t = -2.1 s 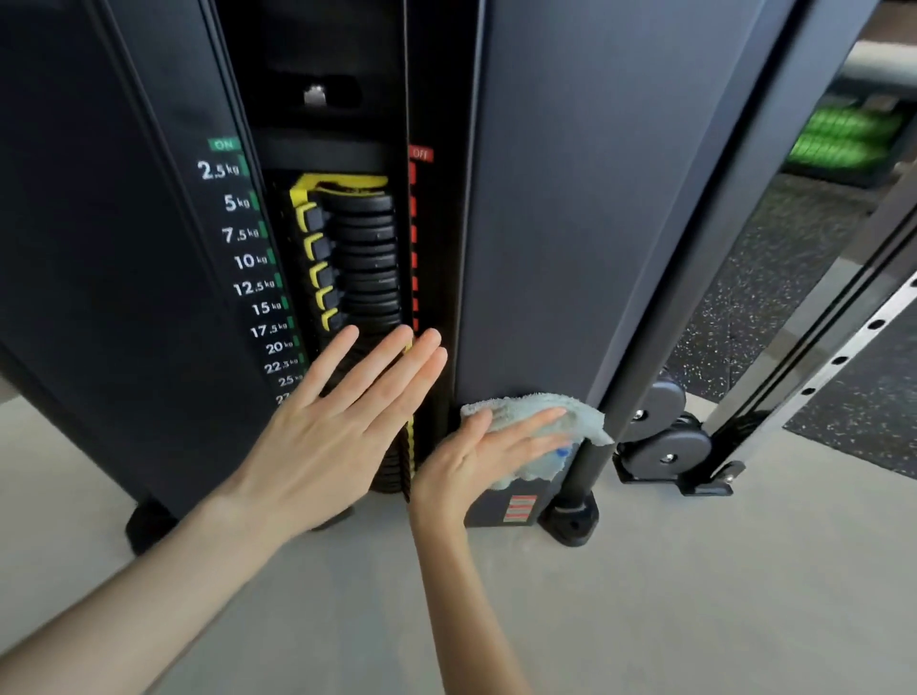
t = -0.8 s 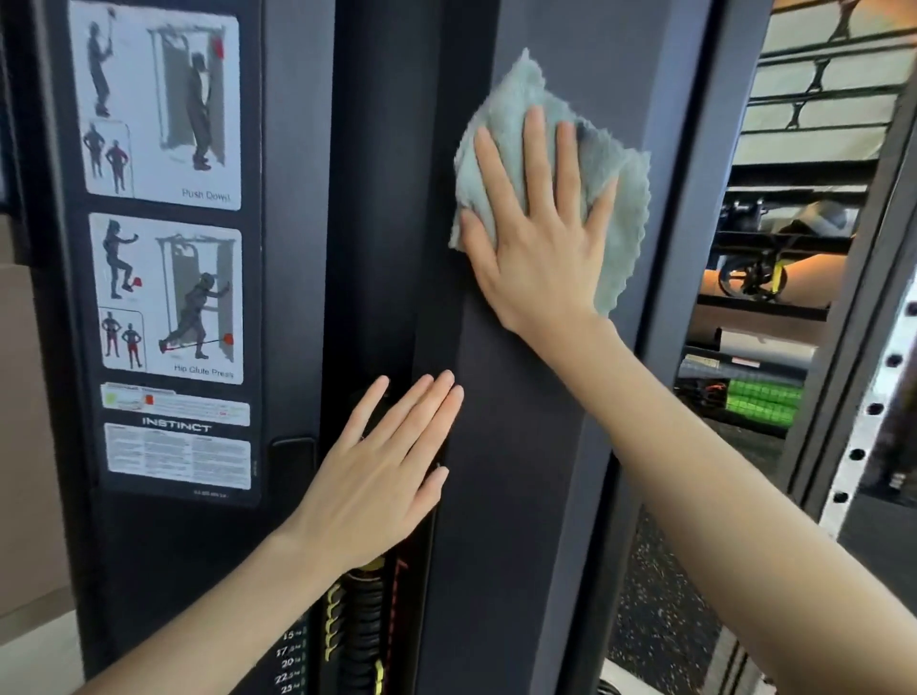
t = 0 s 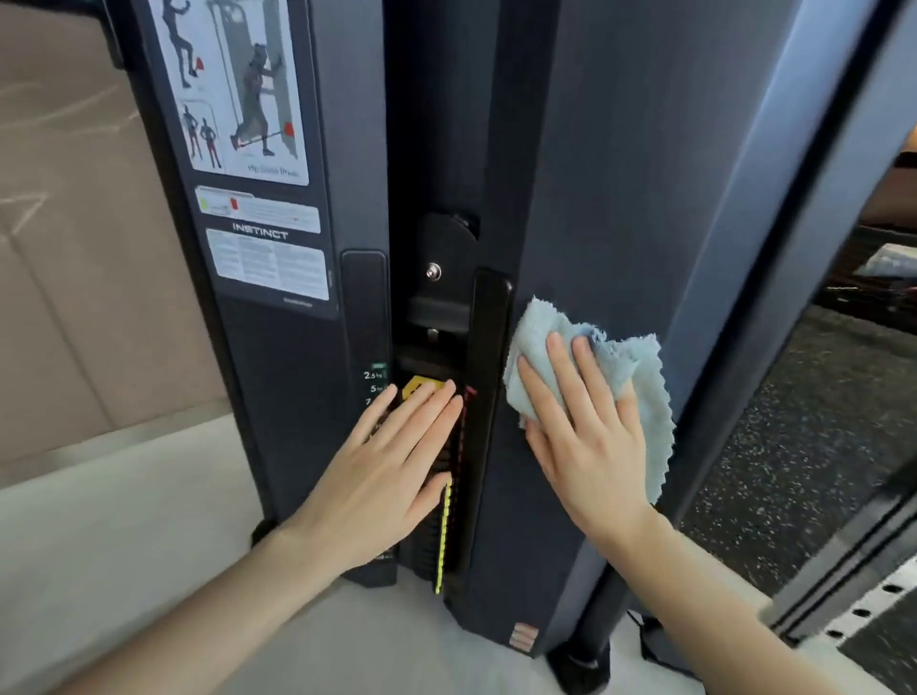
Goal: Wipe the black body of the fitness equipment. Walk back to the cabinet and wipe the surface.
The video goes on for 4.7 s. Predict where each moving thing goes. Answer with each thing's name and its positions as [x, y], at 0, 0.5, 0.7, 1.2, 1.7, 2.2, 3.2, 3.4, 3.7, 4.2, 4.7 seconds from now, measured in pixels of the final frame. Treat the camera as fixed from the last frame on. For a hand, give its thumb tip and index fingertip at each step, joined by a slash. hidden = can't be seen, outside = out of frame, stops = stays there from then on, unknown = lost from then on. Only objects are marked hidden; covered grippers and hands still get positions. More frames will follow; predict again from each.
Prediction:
light blue-green cleaning cloth: [592, 393] [225, 120] hidden hidden hidden hidden hidden hidden hidden hidden hidden
left hand: [442, 468]/[450, 400] outside unknown
right hand: [542, 402]/[533, 353] [154, 208]/[155, 134] unknown

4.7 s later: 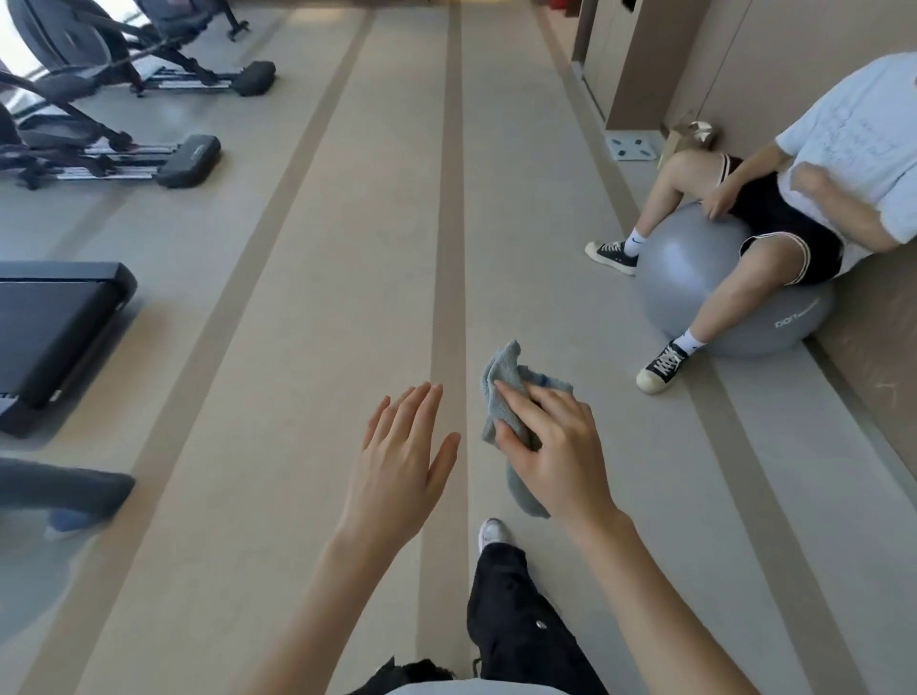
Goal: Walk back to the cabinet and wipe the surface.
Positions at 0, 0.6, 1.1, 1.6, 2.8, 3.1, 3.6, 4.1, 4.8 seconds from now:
light blue-green cleaning cloth: [520, 416] [515, 174] [499, 83] [496, 38] outside outside outside outside outside
left hand: [452, 428]/[432, 389] [472, 174]/[455, 167] [464, 80]/[454, 79] [470, 35]/[462, 39] outside outside outside outside outside
right hand: [504, 417]/[501, 382] [505, 170]/[502, 162] [490, 79]/[489, 76] [488, 34]/[488, 34] outside outside outside outside outside

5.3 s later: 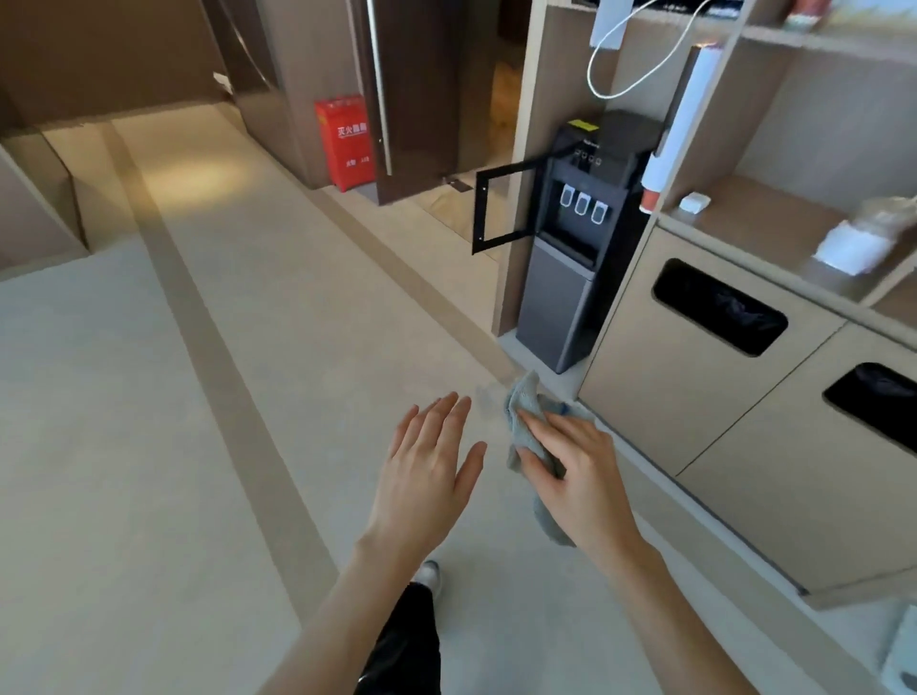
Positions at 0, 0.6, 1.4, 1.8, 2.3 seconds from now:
light blue-green cleaning cloth: [542, 443] [599, 291] [764, 203] [772, 211] [756, 238]
left hand: [479, 439]/[461, 404] [548, 269]/[547, 255] [710, 196]/[705, 192] [729, 195]/[728, 192] [734, 197]/[734, 198]
right hand: [518, 444]/[517, 409] [585, 287]/[595, 273] [748, 201]/[757, 193] [757, 204]/[759, 210] [746, 220]/[747, 235]

